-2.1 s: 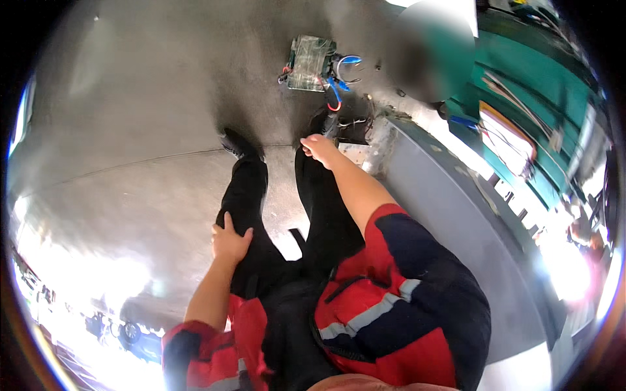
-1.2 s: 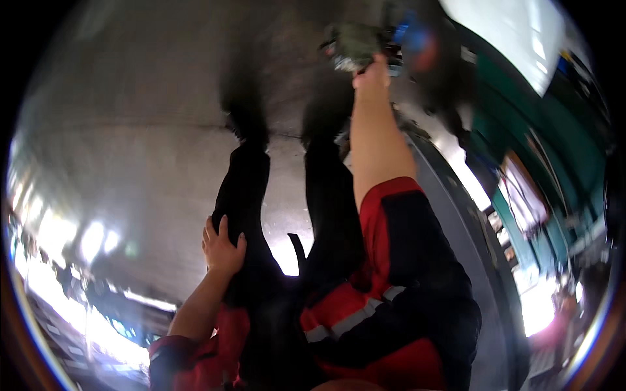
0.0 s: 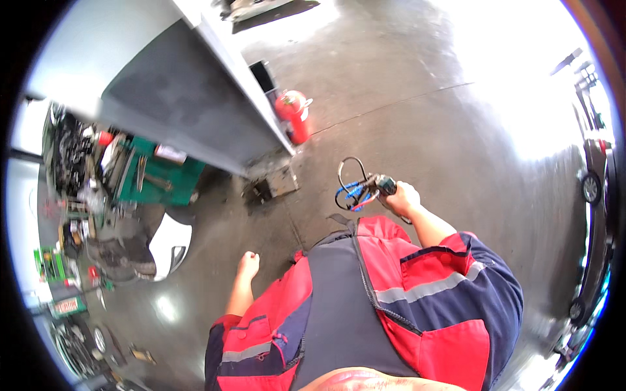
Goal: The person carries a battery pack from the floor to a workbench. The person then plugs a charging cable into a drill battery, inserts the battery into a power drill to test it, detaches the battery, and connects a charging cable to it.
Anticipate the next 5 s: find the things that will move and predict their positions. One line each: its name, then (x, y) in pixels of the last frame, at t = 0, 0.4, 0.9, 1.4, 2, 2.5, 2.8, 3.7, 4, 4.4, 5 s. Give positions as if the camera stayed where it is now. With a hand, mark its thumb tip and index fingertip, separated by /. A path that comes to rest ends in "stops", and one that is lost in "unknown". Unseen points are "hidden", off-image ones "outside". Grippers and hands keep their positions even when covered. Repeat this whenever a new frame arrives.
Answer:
tape-wrapped green battery pack with clamps: (381, 187) (445, 201) (463, 176) (459, 92) (443, 30) (412, 2) outside outside outside outside outside
left hand: (257, 256)/(254, 257) (309, 213)/(304, 215) (328, 88)/(322, 88) (372, 38)/(366, 40) (348, 13)/(342, 17) outside outside outside outside outside outside
right hand: (388, 196)/(396, 193) (450, 204)/(452, 206) (459, 166)/(459, 172) (459, 87)/(461, 94) (446, 24)/(448, 28) outside/(416, 2) outside outside outside outside outside

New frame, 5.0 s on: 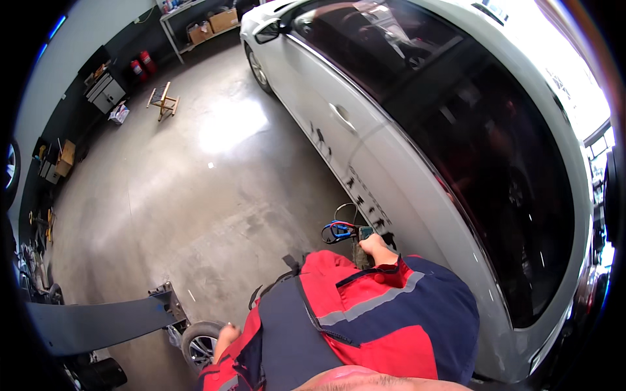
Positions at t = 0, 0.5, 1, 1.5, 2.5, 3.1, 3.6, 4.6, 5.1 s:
tape-wrapped green battery pack with clamps: (363, 247) (316, 167) (277, 124) (250, 73) (238, 32) (236, 7) outside outside outside
loose black cable: hidden hidden hidden hidden hidden hidden hidden (255, 2) outside
left hand: (239, 320)/(234, 321) (204, 249)/(203, 254) (176, 129)/(174, 133) (177, 137)/(176, 145) (185, 65)/(183, 69) (209, 24)/(208, 28) outside outside/(218, 0) outside
right hand: (364, 243)/(372, 242) (314, 164)/(325, 165) (273, 124)/(283, 127) (249, 70)/(257, 72) (239, 29)/(244, 31) (240, 3)/(243, 4) outside outside outside

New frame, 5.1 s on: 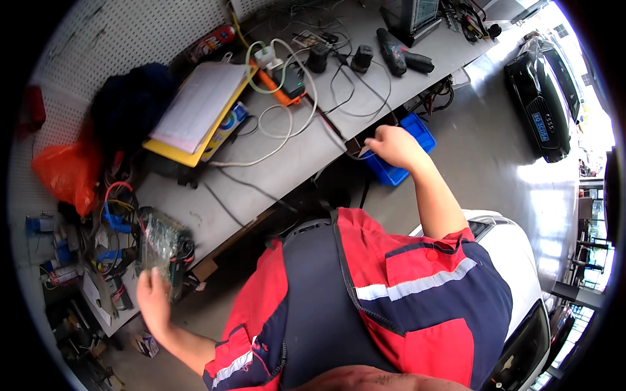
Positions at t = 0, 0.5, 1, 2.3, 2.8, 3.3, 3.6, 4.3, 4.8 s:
loose black cable: (354, 156) (365, 153) (362, 162) (315, 179) outside (344, 37) stops
thin black charging cable with barrel plug: (367, 112) (367, 112) (367, 112) (367, 112) (367, 112) (363, 122) (365, 144) (433, 147) (408, 139)
left hand: (155, 269)/(160, 283) (338, 173)/(329, 161) (374, 179)/(366, 183) (284, 175)/(311, 167) (319, 210)/(319, 187) (320, 201)/(321, 186) (346, 159)/(338, 133) (361, 191)/(349, 191) (342, 214)/(331, 222)
right hand: (369, 142)/(382, 145) (391, 115)/(388, 120) (377, 168)/(354, 162) (339, 180)/(335, 167) outside (366, 127)/(368, 126) (382, 153)/(383, 146) (462, 111)/(461, 118) (468, 65)/(464, 58)

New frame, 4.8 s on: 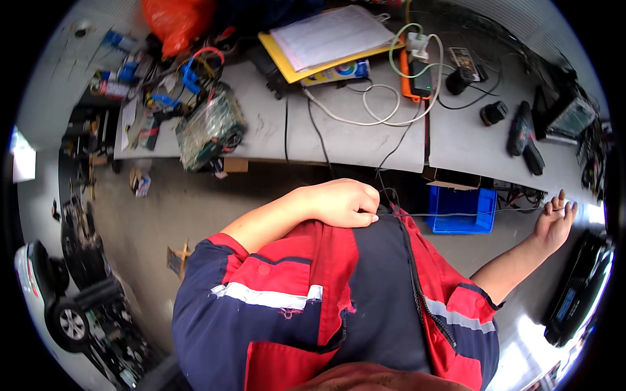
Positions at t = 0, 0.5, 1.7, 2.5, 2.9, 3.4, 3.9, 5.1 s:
thin black charging cable with barrel plug: (474, 213) (395, 118) (211, 159) (212, 157) (215, 184) (481, 129) (488, 139) (358, 165)
black drill battery with yellowish taped base: (494, 113) (494, 113) (494, 113) (494, 113) (494, 113) (494, 113) (493, 110) (338, 175)
left hand: (372, 219)/(360, 217) (273, 185)/(276, 177) (209, 147)/(201, 130) (209, 148)/(200, 130) (207, 148)/(199, 131) (189, 138)/(186, 128) (349, 170)/(359, 167) (332, 141)/(353, 154)
right hand: (568, 205)/(570, 197) (414, 118)/(407, 110) (225, 159)/(228, 168) (221, 156)/(225, 165) (230, 188)/(242, 185) (475, 131)/(481, 131) (489, 103)/(507, 115) (354, 172)/(363, 167)

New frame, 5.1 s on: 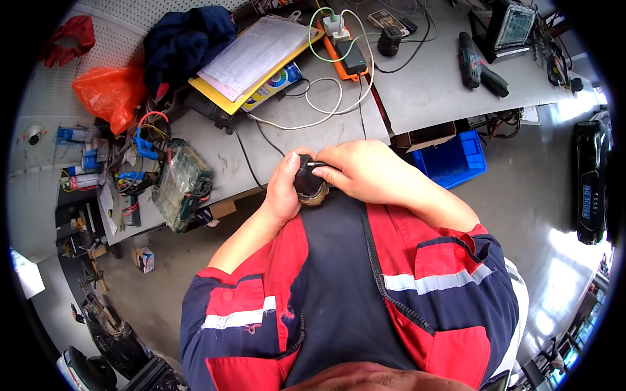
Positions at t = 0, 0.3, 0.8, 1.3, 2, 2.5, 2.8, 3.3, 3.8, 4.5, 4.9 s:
thin black charging cable with barrel plug: (317, 165) (318, 173) (316, 166) (308, 165) (312, 160) (314, 152) (319, 144) (386, 90) (409, 102) (412, 116) (329, 140)
black drill battery with yellowish taped base: (310, 182) (303, 182) (299, 179) (295, 179) (299, 176) (297, 173) (297, 165) (230, 150) (300, 140) (292, 121) (292, 121)
black drill battery: (389, 41) (389, 41) (389, 41) (389, 41) (389, 41) (389, 41) (389, 41) (389, 41) (389, 41) (393, 69) (294, 166)
left hand: (290, 152)/(315, 156) (310, 172)/(305, 169) (293, 157)/(302, 165) (288, 158)/(299, 162) (288, 153)/(303, 158) (282, 161)/(305, 152) (293, 164)/(307, 150) (226, 149)/(235, 139) (310, 148)/(295, 129) (292, 159)/(270, 131) (286, 163)/(309, 146)
right hand: (320, 173)/(328, 164) (322, 186)/(336, 178) (318, 178)/(322, 163) (318, 174)/(325, 168) (319, 169)/(323, 161) (323, 158)/(325, 150) (329, 152)/(332, 144) (389, 97)/(395, 96) (382, 40)/(404, 37) (394, 76)/(386, 76) (336, 150)/(332, 135)

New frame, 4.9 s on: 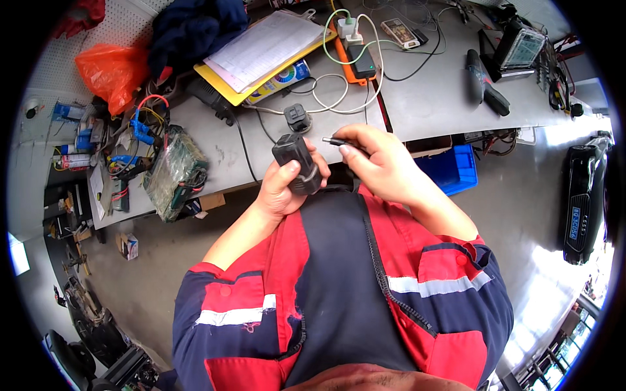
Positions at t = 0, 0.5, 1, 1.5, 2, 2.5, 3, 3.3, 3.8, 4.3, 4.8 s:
thin black charging cable with barrel plug: (335, 142) (307, 164) (311, 171) (311, 172) (307, 171) (309, 175) (313, 178) (313, 177) (317, 156) (327, 151) (325, 159)
black drill battery: (297, 164) (289, 180) (292, 179) (285, 179) (279, 180) (279, 186) (282, 187) (281, 184) (290, 187) (296, 187) (301, 188)
left hand: (291, 161)/(314, 146) (273, 180)/(300, 158) (305, 193)/(295, 162) (302, 202)/(292, 155) (298, 203)/(286, 155) (305, 206)/(289, 158) (311, 210)/(294, 163) (310, 206)/(293, 161) (263, 164)/(300, 156) (308, 229)/(298, 148) (312, 215)/(301, 150)
right hand: (341, 153)/(338, 137) (318, 174)/(313, 161) (321, 177)/(316, 168) (327, 181)/(325, 168) (327, 177)/(326, 170) (326, 176)/(329, 177) (323, 178)/(326, 176) (324, 181)/(327, 171) (326, 159)/(327, 155) (325, 153)/(321, 146) (323, 166)/(310, 153)

